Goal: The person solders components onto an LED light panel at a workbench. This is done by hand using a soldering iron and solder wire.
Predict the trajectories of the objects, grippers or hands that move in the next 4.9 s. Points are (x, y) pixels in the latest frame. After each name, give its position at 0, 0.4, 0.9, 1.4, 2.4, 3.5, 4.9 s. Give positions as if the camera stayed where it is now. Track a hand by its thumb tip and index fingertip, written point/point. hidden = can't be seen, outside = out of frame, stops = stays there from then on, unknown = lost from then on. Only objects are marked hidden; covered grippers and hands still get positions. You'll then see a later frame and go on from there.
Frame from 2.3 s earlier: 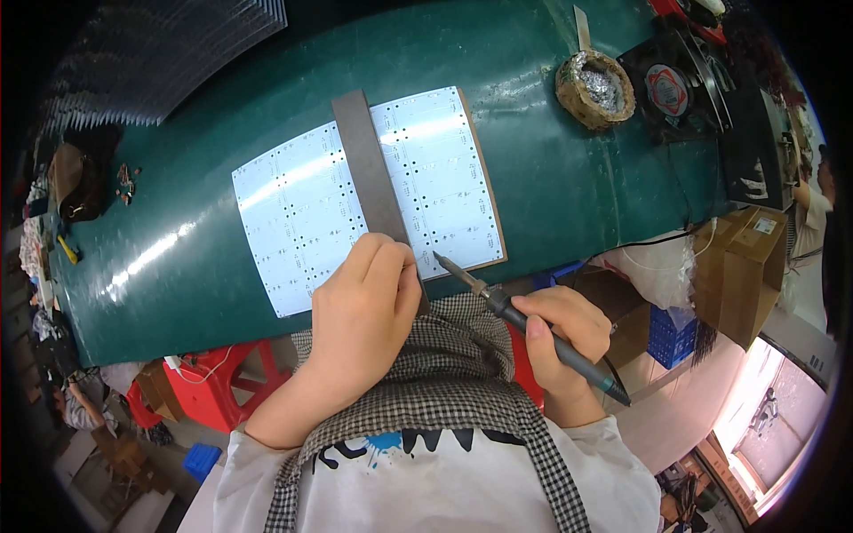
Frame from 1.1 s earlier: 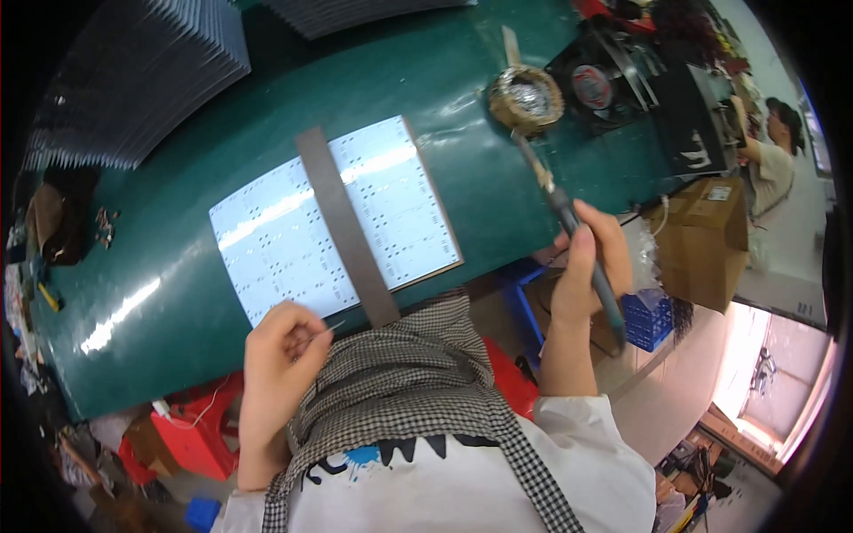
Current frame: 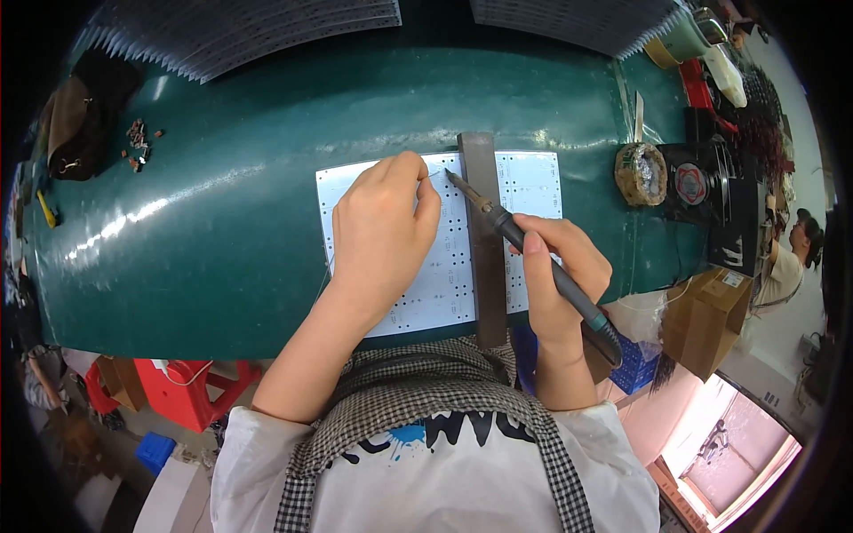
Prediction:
soldering iron: (522, 241) (519, 242) (531, 262) (525, 276) (526, 309) (523, 345) (546, 348)
thin solder wire: (436, 173) (434, 174) (443, 203) (439, 208) (440, 238) (445, 272) hidden
left hand: (422, 185)/(415, 186) (421, 186)/(417, 180) (426, 214)/(422, 207) (426, 220)/(424, 212) (427, 252)/(425, 242) (433, 283)/(433, 273) (216, 278)/(213, 280)
right hand: (524, 236)/(522, 219) (521, 238)/(517, 221) (535, 259)/(531, 241) (526, 272)/(524, 253) (526, 305)/(525, 287) (527, 342)/(523, 324) (547, 353)/(551, 331)

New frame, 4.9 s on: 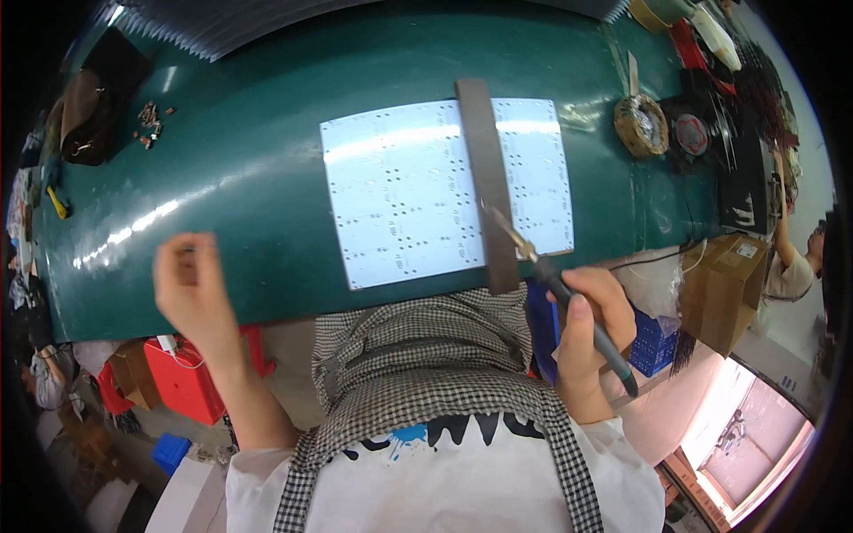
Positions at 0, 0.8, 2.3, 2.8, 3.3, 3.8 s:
soldering iron: (560, 290) (471, 185) (553, 234) (626, 222) (488, 257) (477, 267)
thin solder wire: hidden (375, 134) hidden hidden (384, 197) (387, 200)
left hand: (221, 238)/(217, 239) (363, 145)/(360, 138) (368, 201)/(366, 193) (368, 217)/(361, 209) (370, 214)/(364, 207) (375, 213)/(370, 206)
right hand: (561, 296)/(562, 272) (466, 181)/(465, 162) (560, 236)/(559, 211) (616, 235)/(628, 207) (494, 251)/(486, 233) (478, 264)/(473, 243)

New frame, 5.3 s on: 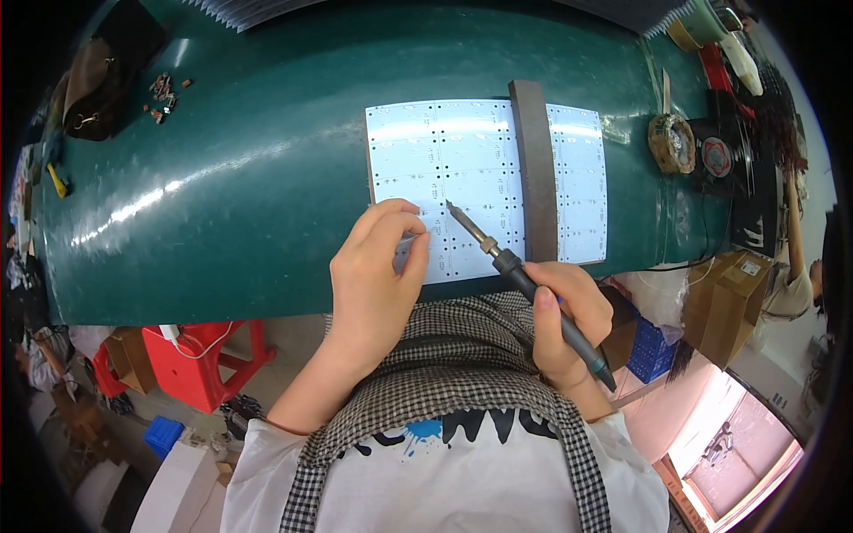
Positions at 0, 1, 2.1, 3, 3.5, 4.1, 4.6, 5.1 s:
soldering iron: (532, 289) (524, 337) (600, 313) (575, 163) (668, 208) (631, 189) (680, 225) (682, 249)
thin solder wire: (435, 227) (436, 257) hidden hidden hidden hidden hidden hidden
dark flat metal bar: (537, 183) (537, 183) (537, 183) (533, 166) (639, 186) (635, 195) stops
white LED circuit panel: (486, 188) (486, 188) (486, 188) (486, 188) (486, 188) (493, 188) (509, 234) (494, 249)
left hand: (420, 240)/(415, 231) (423, 272)/(421, 265) (415, 267)/(412, 260) (273, 251)/(270, 241) (311, 228)/(332, 218) (369, 197)/(361, 175) (345, 242)/(347, 238) (350, 252)/(338, 237)
right hand: (536, 289)/(535, 267) (526, 333)/(523, 315) (605, 316)/(609, 296) (510, 195)/(549, 176) (628, 213)/(650, 208) (607, 203)/(612, 192) (655, 237)/(652, 226) (626, 258)/(646, 249)

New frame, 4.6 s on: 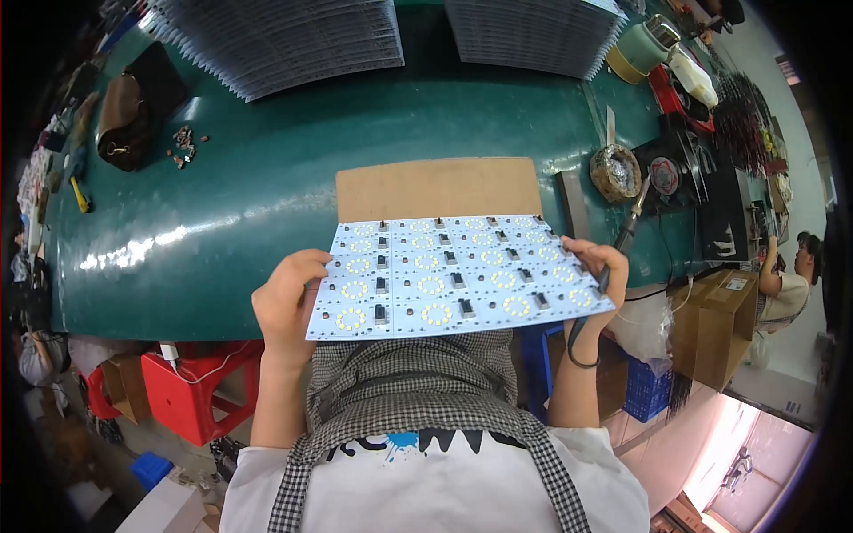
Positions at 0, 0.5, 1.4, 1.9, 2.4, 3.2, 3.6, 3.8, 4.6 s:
soldering iron: (620, 243) (624, 264) (626, 265) (618, 274) (597, 266) (603, 263) (595, 270) (595, 280) (606, 240)
white LED circuit panel: (445, 264) (434, 277) (424, 273) (424, 282) (422, 270) (426, 269) (408, 280) (403, 292) (448, 244)
left hand: (319, 274)/(319, 268) (323, 283)/(313, 269) (307, 273)/(302, 259) (300, 270)/(294, 260) (301, 275)/(291, 264) (299, 280)/(291, 253) (313, 342)/(310, 293) (294, 331)/(316, 299) (467, 294)/(497, 254)
right hand: (597, 258)/(593, 249) (568, 281)/(586, 270) (558, 276)/(590, 271) (546, 286)/(581, 281) (542, 271)/(562, 257) (542, 273)/(570, 260) (527, 285)/(556, 275) (520, 296)/(548, 291) (562, 253)/(583, 232)

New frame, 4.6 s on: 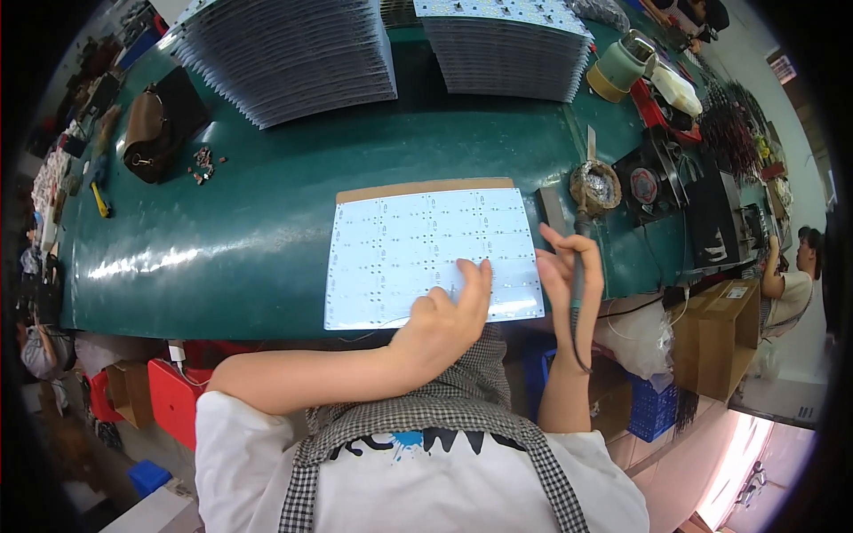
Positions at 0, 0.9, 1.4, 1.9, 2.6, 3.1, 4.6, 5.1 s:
soldering iron: (581, 247) (606, 247) (557, 245) (550, 246) (542, 242) (541, 248) (552, 275) (543, 270)
thin solder wire: (367, 334) (436, 254) (472, 213) (478, 204) (475, 202) (475, 207) (472, 243) (476, 232)
left hand: (450, 301)/(476, 264) (138, 273)/(127, 258) (451, 215)/(449, 217) (467, 214)/(464, 210) (468, 208)/(464, 207) (467, 214)/(466, 210) (461, 256)/(463, 246) (464, 243)/(465, 236)
right hand: (539, 261)/(558, 241) (593, 261)/(598, 240) (558, 243)/(556, 232) (553, 237)/(547, 229) (539, 237)/(538, 226) (540, 244)/(539, 232) (552, 273)/(550, 261) (544, 270)/(542, 256)

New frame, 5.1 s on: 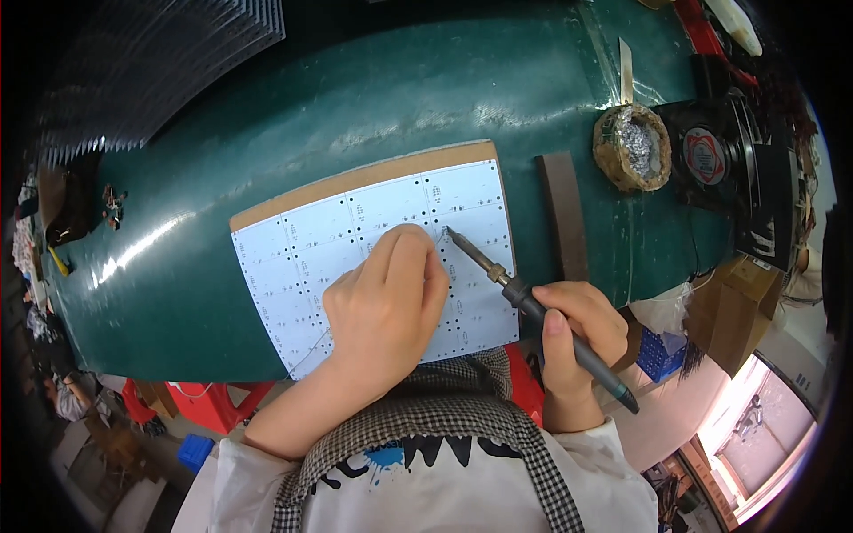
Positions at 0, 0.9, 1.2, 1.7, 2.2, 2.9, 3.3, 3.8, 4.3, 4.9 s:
soldering iron: (540, 312) (544, 347) (539, 347) (550, 365) (539, 373) (540, 398) (539, 406) (521, 349) (493, 313) (475, 283)
thin solder wire: (439, 241) (450, 279) (448, 270) (455, 302) (455, 299) (458, 329) (462, 345) hidden hidden (361, 212)
left hand: (423, 258)/(420, 256) (439, 295)/(436, 286) (436, 290)/(434, 278) (440, 313)/(441, 303) (442, 313)/(440, 307) (443, 343)/(444, 337) (439, 353)/(440, 347) (63, 285)/(61, 278) (63, 292)/(57, 285) (352, 223)/(342, 229)
right hand: (542, 310)/(541, 288) (547, 346)/(549, 325) (540, 344)/(540, 322) (549, 363)/(551, 343) (541, 371)/(541, 352) (540, 396)/(543, 379) (541, 403)/(543, 386) (531, 356)/(534, 335) (498, 311)/(495, 289) (476, 278)/(473, 257)

